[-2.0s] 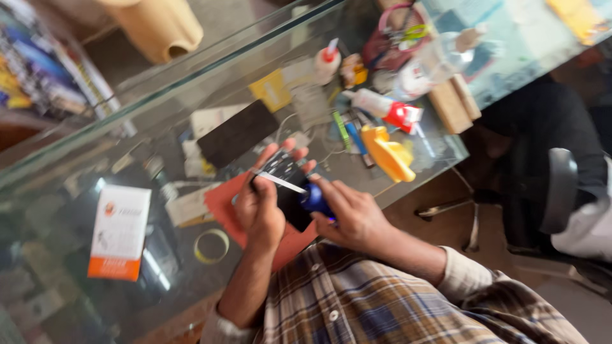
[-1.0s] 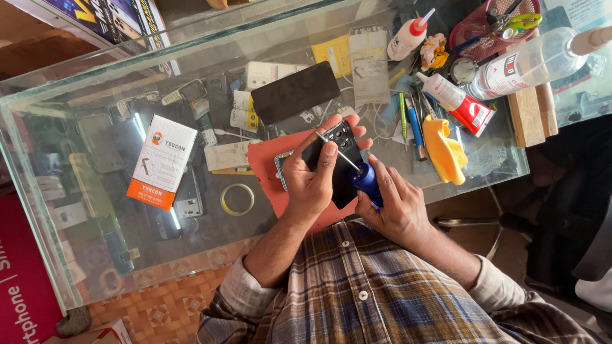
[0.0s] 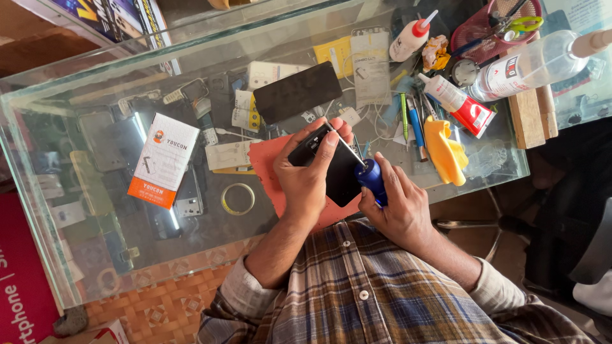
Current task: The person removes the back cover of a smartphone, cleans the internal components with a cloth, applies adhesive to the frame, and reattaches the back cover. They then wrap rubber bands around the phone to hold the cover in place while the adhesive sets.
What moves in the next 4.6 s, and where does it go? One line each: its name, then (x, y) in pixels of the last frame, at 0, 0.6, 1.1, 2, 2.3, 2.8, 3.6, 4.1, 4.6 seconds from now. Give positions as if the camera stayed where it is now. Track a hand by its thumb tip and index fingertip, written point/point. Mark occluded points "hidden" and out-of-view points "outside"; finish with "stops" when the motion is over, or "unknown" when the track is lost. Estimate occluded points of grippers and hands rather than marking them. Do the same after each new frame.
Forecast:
phone back cover (black inside, turquoise outside): (330, 166) (311, 176) (305, 188) (312, 199) (312, 198) (311, 198) (312, 201) stops
blue electric glue remover tool: (371, 179) (371, 188) (402, 195) (401, 190) (398, 193) (400, 191) (398, 187) stops
left hand: (331, 135)/(328, 120) (316, 148)/(309, 125) (317, 152)/(318, 137) (328, 164)/(331, 151) (327, 163)/(328, 151) (325, 164)/(326, 152) (326, 167)/(329, 153) (329, 172)/(331, 159) (330, 173)/(332, 158)
right hand: (365, 189)/(379, 152) (367, 203)/(374, 166) (403, 208)/(400, 174) (400, 202)/(402, 169) (400, 206)/(399, 172) (400, 203)/(401, 169) (398, 200)/(398, 165) stops

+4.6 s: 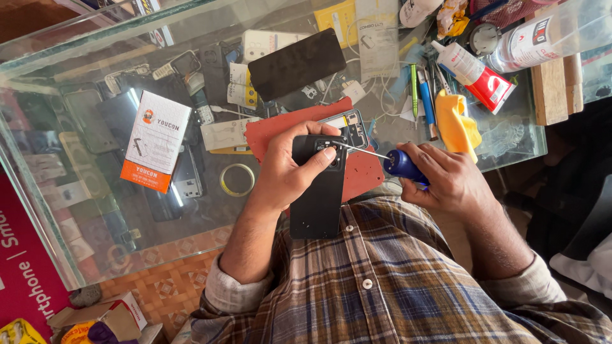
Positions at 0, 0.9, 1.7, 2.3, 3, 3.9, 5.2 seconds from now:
phone back cover (black inside, turquoise outside): (317, 187) (290, 174) (344, 147) (286, 82) hidden (352, 157) (302, 138)
blue electric glue remover tool: (403, 165) (398, 108) (413, 103) stops
yellow cloth: (457, 124) (457, 124) (457, 124) (457, 124) (458, 114) (397, 149) (365, 183)
left hand: (333, 153)/(335, 137) (282, 100)/(307, 120) (297, 105)/(305, 127) (244, 86)/(246, 77) (351, 273)/(363, 255) (356, 156)/(351, 138) (368, 158)/(361, 147)
right hand: (404, 179)/(404, 143) (390, 117)/(412, 90) (357, 157)/(357, 150) (470, 84)/(486, 58) (478, 110)/(485, 114) (383, 153)/(371, 142) (378, 153)/(376, 151)

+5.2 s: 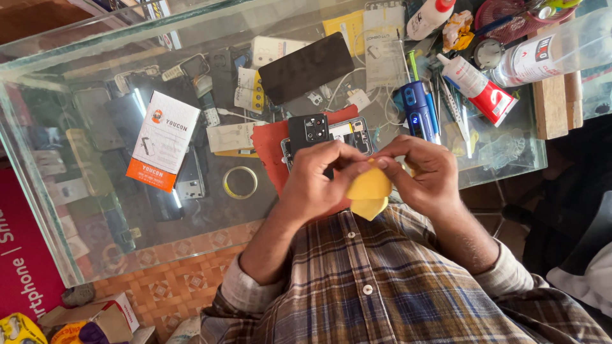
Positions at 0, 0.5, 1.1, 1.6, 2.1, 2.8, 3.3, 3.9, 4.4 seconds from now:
phone back cover (black inside, turquoise outside): (310, 140) (310, 140) (310, 140) (310, 140) (310, 140) (310, 140) (310, 140) (310, 140) (314, 160)
yellow cloth: (369, 189) (375, 181) (383, 165) (377, 177) (382, 166) (381, 179) (385, 169) (363, 169) (362, 155)
left hand: (371, 165)/(364, 154) (371, 168)/(369, 145) (365, 159)/(367, 158) (362, 164)/(365, 160) (364, 161)/(361, 155) (351, 163)/(363, 168) (355, 163)/(359, 161) (333, 166)/(338, 170) (321, 143)/(296, 113)
right hand: (381, 160)/(380, 158) (382, 172)/(378, 151) (390, 158)/(384, 145) (377, 171)/(377, 146) (379, 163)/(384, 152) (387, 183)/(371, 168) (366, 169)/(367, 161) (345, 174)/(349, 163) (348, 156)/(350, 145)

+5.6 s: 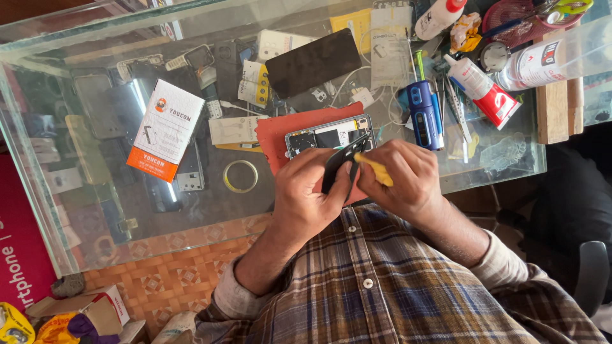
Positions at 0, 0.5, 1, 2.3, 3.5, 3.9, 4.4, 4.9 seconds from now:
phone back cover (black inside, turquoise outside): (342, 161) (343, 161) (333, 222) (232, 144) (226, 142) stops
yellow cloth: (377, 170) (377, 168) (464, 161) (472, 129) stops
red and white adhesive tube: (483, 91) (483, 91) (483, 91) (503, 68) (355, 201) (355, 193) (342, 153) (342, 158)
small white tube cap: (448, 58) (448, 58) (448, 58) (498, 35) (300, 207) (275, 187) (300, 184) (301, 186)
left hand: (349, 166)/(343, 161) (347, 164)/(343, 159) (360, 226)/(359, 217) (224, 122)/(198, 115) (298, 204)/(298, 202) (271, 173)/(282, 195) (293, 175)/(299, 187) (293, 174)/(300, 185)
right hand: (364, 159)/(372, 157) (361, 160)/(369, 154) (443, 139)/(463, 132) (483, 83)/(518, 56) (374, 212)/(351, 185) (374, 205)/(352, 183) (352, 170)/(346, 139) (356, 173)/(348, 145)

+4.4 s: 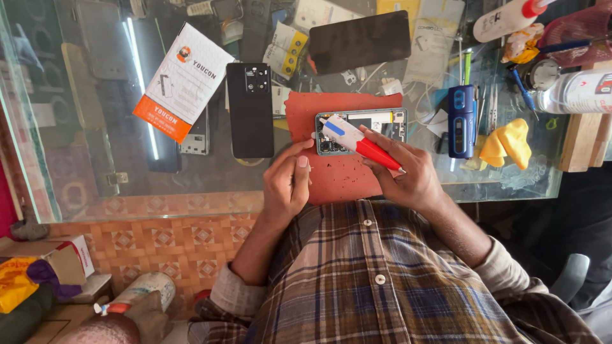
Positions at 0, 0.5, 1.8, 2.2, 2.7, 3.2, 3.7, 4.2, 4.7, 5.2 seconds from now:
red and white adhesive tube: (361, 143) (360, 148) (366, 181) (378, 182) (395, 184) (415, 187) (434, 187) (434, 173) (434, 156) (432, 150)
small white tube cap: (310, 167) (310, 169) (310, 167) (307, 168) (301, 169) (297, 170) (295, 170) (296, 171) stops
left hand: (304, 157)/(307, 170) (305, 156)/(308, 168) (303, 155)/(307, 170) (299, 156)/(304, 170) (291, 157)/(295, 177) (286, 157)/(288, 181) (284, 158)/(285, 182) (285, 158)/(288, 181) (288, 158)/(293, 178) (291, 158)/(296, 176)
right hand: (366, 162)/(369, 129) (369, 166)/(369, 136) (385, 195)/(373, 168) (394, 196)/(385, 171) (411, 199)/(406, 173) (426, 202)/(428, 176) (442, 203)/(445, 177) (438, 185)/(446, 164) (441, 170)/(448, 149) (435, 161)/(445, 142)

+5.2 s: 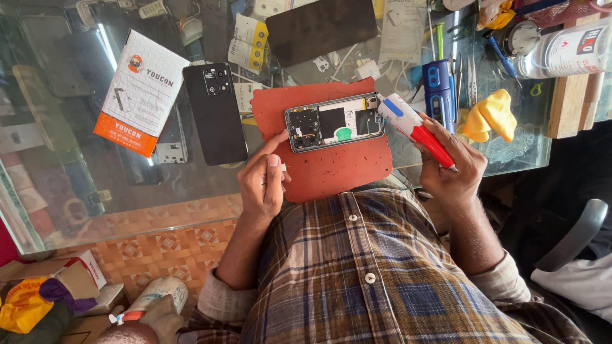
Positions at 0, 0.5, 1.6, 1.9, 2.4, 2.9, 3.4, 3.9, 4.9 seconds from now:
red and white adhesive tube: (416, 130) (404, 131) (378, 130) (379, 131) (363, 136) (346, 133) (352, 131) (367, 130) (293, 177)
small white tube cap: (283, 167) (286, 167) (292, 165) (294, 165) (295, 164) (297, 164) (296, 165) (293, 165) (294, 190)
left hand: (273, 155)/(281, 173) (277, 155)/(285, 170) (283, 153)/(291, 165) (284, 153)/(292, 166) (286, 151)/(296, 151) (289, 152)/(292, 170) (287, 153)/(293, 167) (284, 152)/(291, 166) (283, 196)/(310, 194)
right hand: (421, 141)/(429, 120) (414, 140)/(418, 120) (392, 142)/(388, 118) (388, 141)/(390, 119) (371, 149)/(373, 123) (355, 149)/(355, 119) (362, 144)/(361, 119) (378, 140)/(377, 117) (338, 250)/(321, 207)

